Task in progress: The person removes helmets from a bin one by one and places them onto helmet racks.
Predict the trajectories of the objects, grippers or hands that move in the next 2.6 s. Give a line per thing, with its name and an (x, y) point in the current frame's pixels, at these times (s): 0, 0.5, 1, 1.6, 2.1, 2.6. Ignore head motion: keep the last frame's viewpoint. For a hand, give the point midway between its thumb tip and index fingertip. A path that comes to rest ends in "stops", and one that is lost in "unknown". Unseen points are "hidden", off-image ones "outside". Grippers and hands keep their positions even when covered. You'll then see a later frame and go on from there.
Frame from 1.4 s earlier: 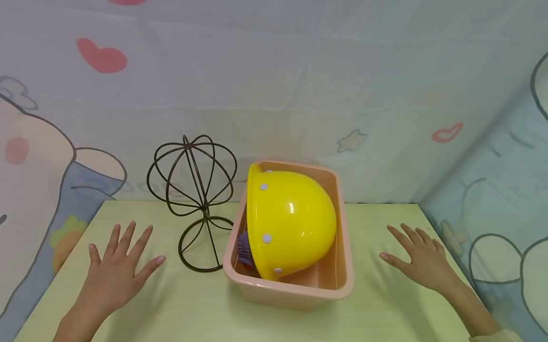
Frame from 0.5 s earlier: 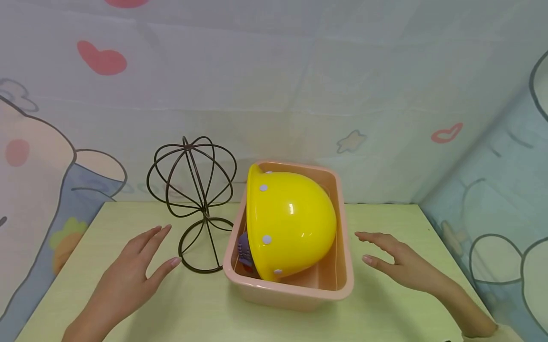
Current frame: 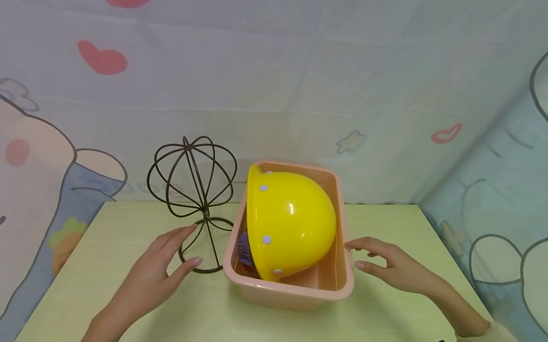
left hand: (202, 239) (223, 236) (241, 228) (255, 225) (260, 226) (259, 228)

